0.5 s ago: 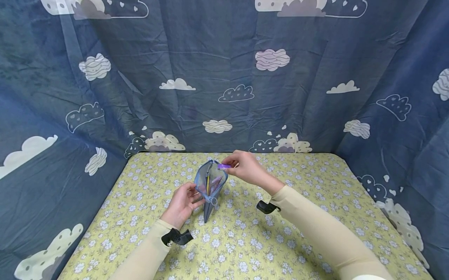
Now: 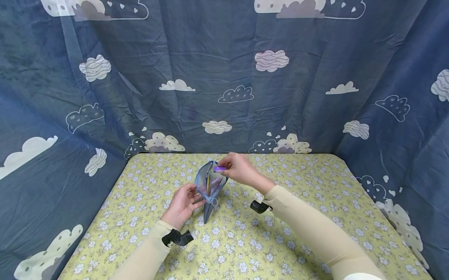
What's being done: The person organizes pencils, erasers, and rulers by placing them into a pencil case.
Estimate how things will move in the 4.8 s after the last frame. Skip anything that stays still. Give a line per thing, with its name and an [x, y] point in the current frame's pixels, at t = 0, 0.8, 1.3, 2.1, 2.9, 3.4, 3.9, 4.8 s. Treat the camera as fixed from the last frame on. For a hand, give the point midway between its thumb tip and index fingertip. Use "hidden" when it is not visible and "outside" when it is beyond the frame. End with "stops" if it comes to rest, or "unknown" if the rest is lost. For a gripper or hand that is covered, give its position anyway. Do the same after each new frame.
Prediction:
blue mesh pencil case: [210, 189] [209, 190] [209, 190] [211, 192] [218, 193] [220, 193] stops
purple eraser: [220, 169] [215, 173] [214, 174] [214, 186] [219, 186] stops
left hand: [203, 185] [203, 185] [204, 185] [205, 185] [213, 186] [219, 188] [228, 192] [240, 206]
right hand: [226, 170] [223, 174] [221, 174] [221, 174] [233, 172] [242, 173] [251, 178] [259, 184]

